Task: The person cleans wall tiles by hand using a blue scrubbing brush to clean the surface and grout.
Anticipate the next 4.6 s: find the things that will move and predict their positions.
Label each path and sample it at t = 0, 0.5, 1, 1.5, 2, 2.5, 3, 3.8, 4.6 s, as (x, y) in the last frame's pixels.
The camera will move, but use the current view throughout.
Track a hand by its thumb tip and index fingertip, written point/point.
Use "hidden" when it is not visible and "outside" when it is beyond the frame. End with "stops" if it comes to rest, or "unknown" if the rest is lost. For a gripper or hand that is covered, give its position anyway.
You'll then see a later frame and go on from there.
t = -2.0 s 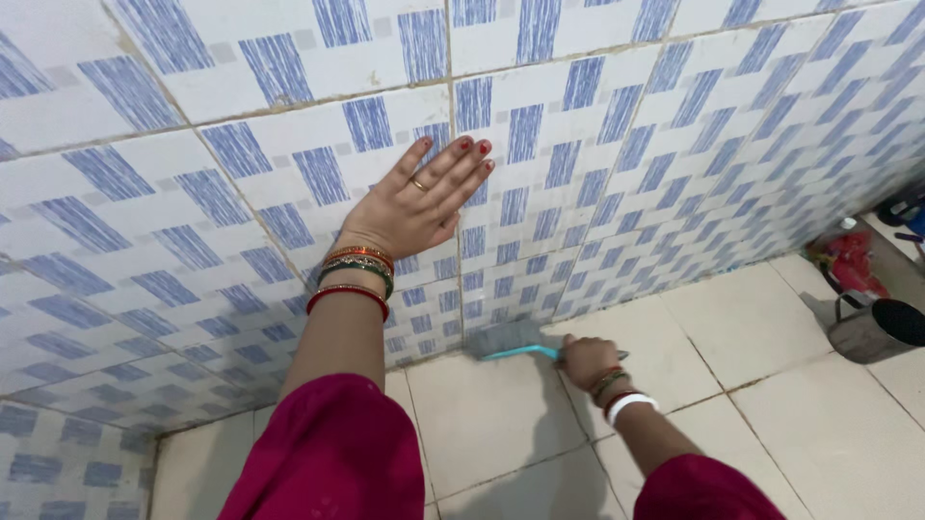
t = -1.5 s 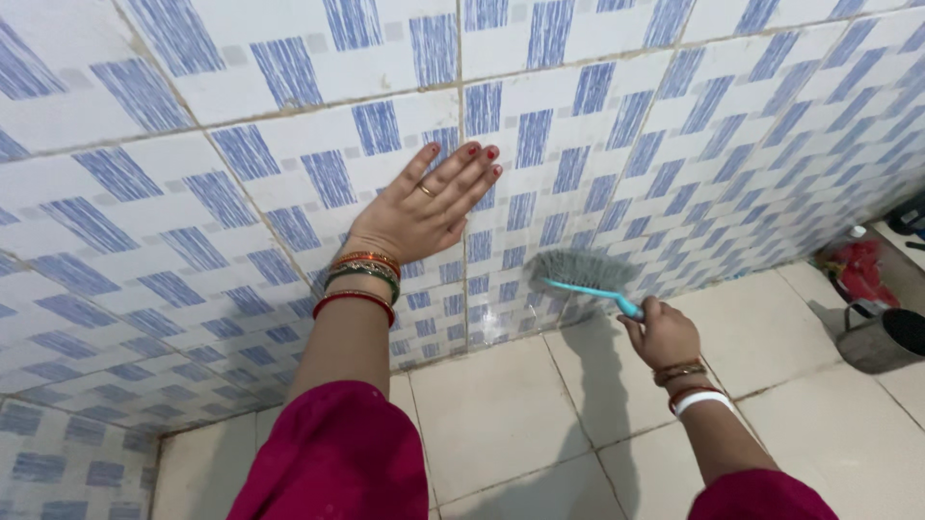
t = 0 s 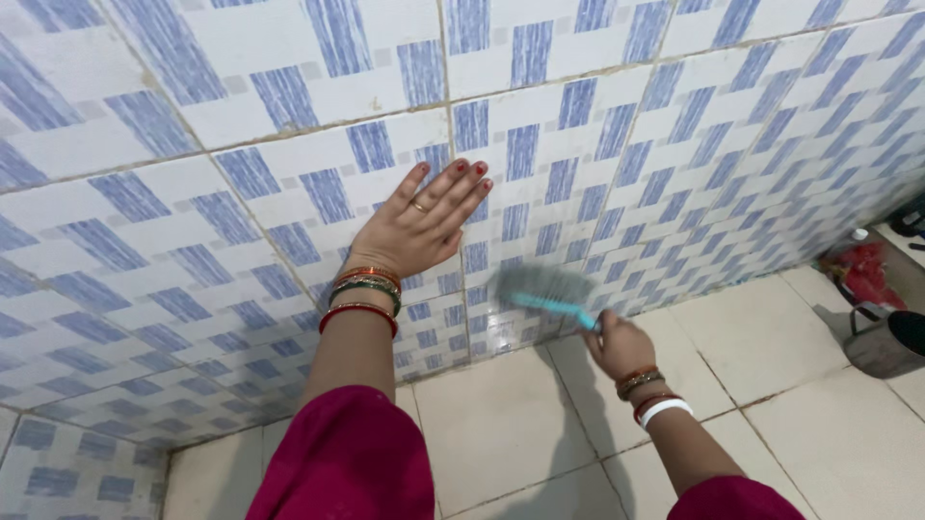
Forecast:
turquoise scrubbing brush: (556, 303) (611, 267) (632, 241) (641, 211) outside outside outside outside (743, 23)
left hand: (460, 227)/(486, 179) (461, 222)/(487, 178) (466, 227)/(487, 180) (537, 167)/(579, 122) outside outside outside outside outside
right hand: (584, 332)/(603, 328) (628, 305)/(653, 307) (644, 294)/(666, 301) (658, 282)/(670, 264) outside outside outside outside (699, 86)/(698, 94)

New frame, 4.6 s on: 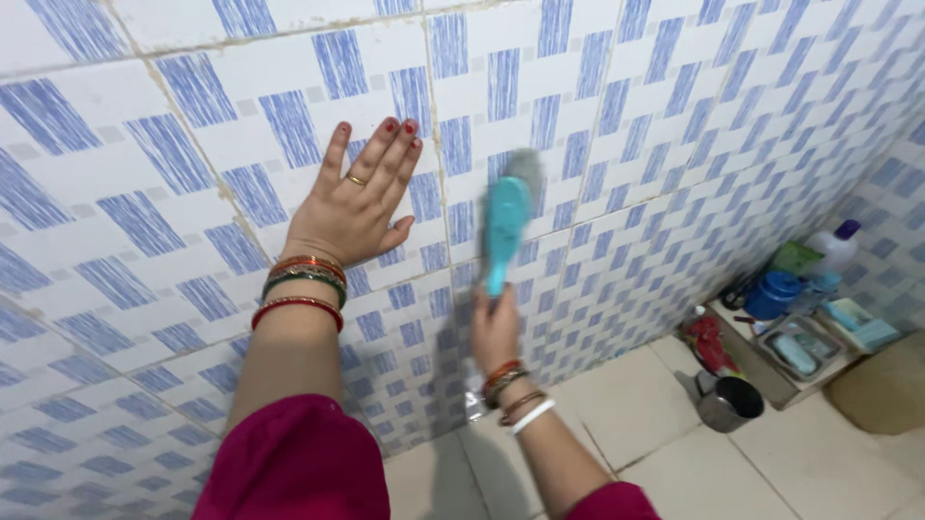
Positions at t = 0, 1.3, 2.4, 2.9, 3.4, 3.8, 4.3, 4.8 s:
turquoise scrubbing brush: (503, 240) (456, 250) (512, 191) (563, 163) (599, 107) (478, 116) (452, 190) (514, 225)
right hand: (476, 284)/(487, 280) (445, 303)/(454, 296) (488, 250)/(488, 253) (528, 222)/(529, 226) (558, 170)/(555, 181) (475, 196)/(488, 203) (451, 256)/(461, 254) (481, 271)/(485, 271)

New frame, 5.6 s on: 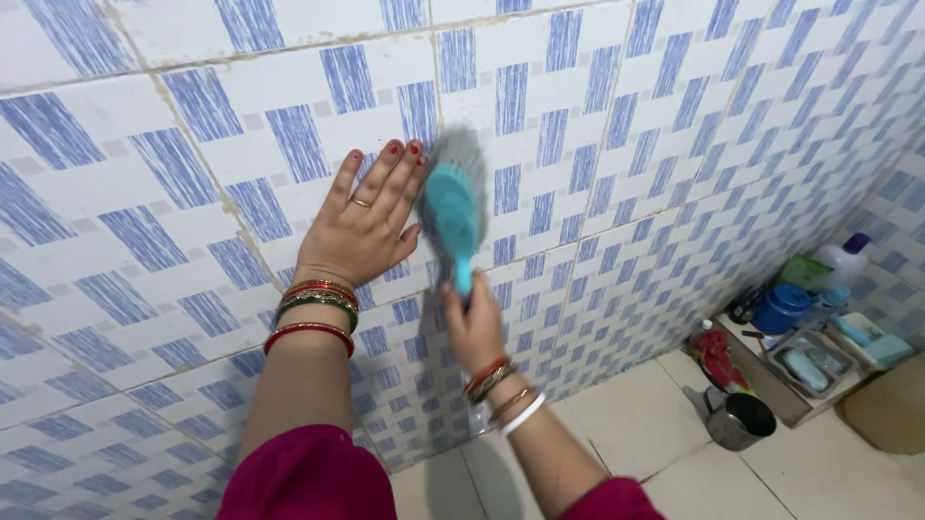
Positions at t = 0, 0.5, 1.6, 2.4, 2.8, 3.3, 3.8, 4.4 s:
turquoise scrubbing brush: (457, 225) (454, 279) (511, 311) (496, 361) (553, 311) (532, 294) (495, 313) (492, 326)
left hand: (420, 223)/(422, 158) (417, 223)/(419, 158) (408, 227)/(404, 164) (427, 228)/(406, 174) (431, 313)/(437, 270) (431, 319)/(439, 286) stops
right hand: (449, 287)/(457, 285) (437, 330)/(437, 326) (470, 332)/(464, 345) (459, 389)/(458, 392) (518, 345)/(515, 350) (505, 344)/(506, 349) (477, 364)/(481, 367) (478, 373)/(482, 380)

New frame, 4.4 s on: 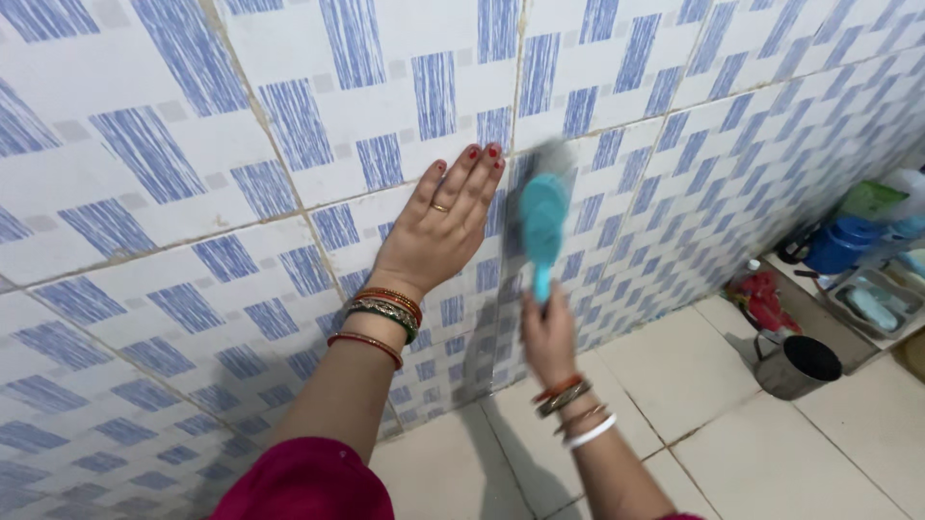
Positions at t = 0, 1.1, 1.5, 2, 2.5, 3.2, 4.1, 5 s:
turquoise scrubbing brush: (543, 235) (517, 275) (567, 282) (617, 228) (609, 192) (603, 253) (514, 320) (576, 258)
left hand: (480, 210)/(495, 159) (480, 210)/(495, 160) (482, 212)/(494, 162) (480, 216)/(493, 165) (476, 216)/(490, 167) (455, 272)/(474, 233) stops
right hand: (526, 294)/(529, 304) (507, 330)/(513, 335) (541, 329)/(541, 332) (581, 274)/(578, 287) (578, 253)/(578, 265) (569, 293)/(567, 301) (496, 368)/(496, 372) (549, 309)/(548, 313)

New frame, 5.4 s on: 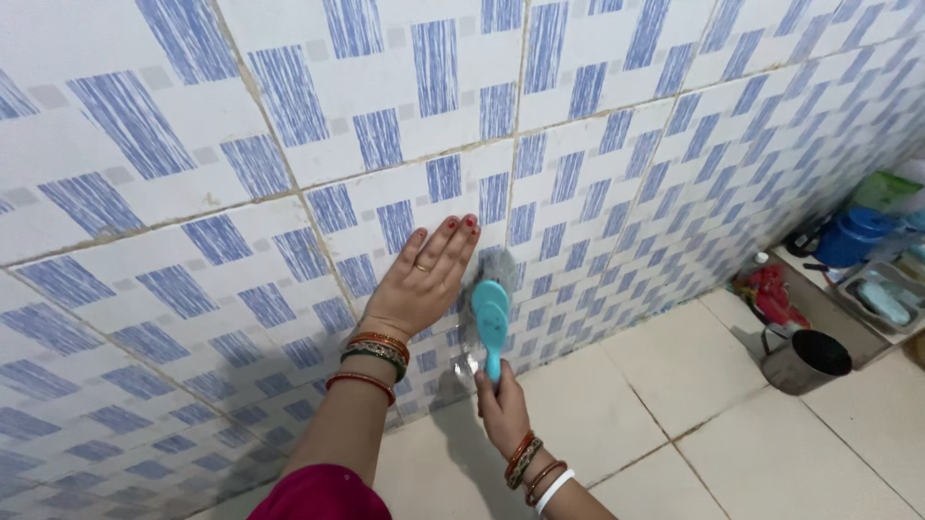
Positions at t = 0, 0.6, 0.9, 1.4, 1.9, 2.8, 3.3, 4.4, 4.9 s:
turquoise scrubbing brush: (493, 324) (497, 337) (603, 242) (542, 223) (579, 329) (574, 317) (555, 357) (524, 363) (524, 338)
left hand: (458, 268)/(477, 226) (459, 269)/(476, 227) (456, 267)/(475, 227) (462, 264)/(479, 227) (460, 272)/(485, 236) (494, 308)/(498, 253) (480, 288)/(497, 253) stops
right hand: (484, 368)/(485, 363) (486, 379)/(486, 380) (573, 291)/(570, 300) (533, 284)/(540, 285) (554, 338)/(539, 351) (540, 335)/(531, 351) (521, 361)/(529, 370) (481, 396)/(486, 400) (477, 379)/(481, 382)

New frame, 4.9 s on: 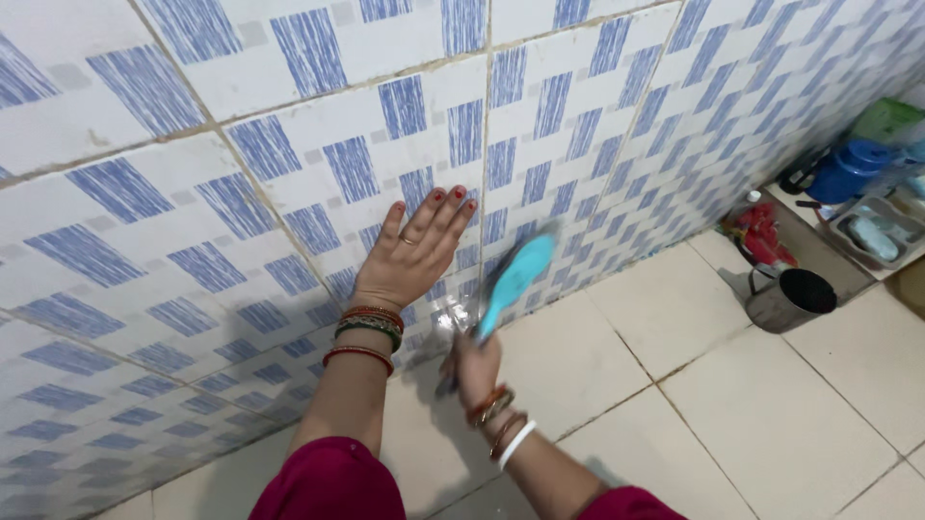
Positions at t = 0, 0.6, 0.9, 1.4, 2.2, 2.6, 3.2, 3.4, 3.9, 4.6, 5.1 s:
turquoise scrubbing brush: (507, 289) (512, 285) (475, 313) (492, 302) (477, 318) (537, 297) (550, 311) (474, 345) (525, 333) (494, 342) (555, 278)
left hand: (450, 235)/(472, 198) (421, 310)/(429, 273) (423, 316)/(426, 273) (456, 329)/(438, 272) (432, 291)/(450, 253) (435, 297)/(452, 253) (439, 310)/(448, 264) (455, 313)/(449, 262) (459, 317)/(452, 263) (443, 314)/(448, 266) (440, 312)/(449, 265)
right hand: (459, 333)/(463, 335) (466, 331)/(470, 334) (444, 370)/(451, 370) (453, 361)/(460, 360) (449, 379)/(459, 377) (490, 337)/(491, 345) (517, 330)/(518, 334) (446, 389)/(447, 391) (500, 358)/(507, 362) (473, 372)/(476, 376) (512, 319)/(511, 322)

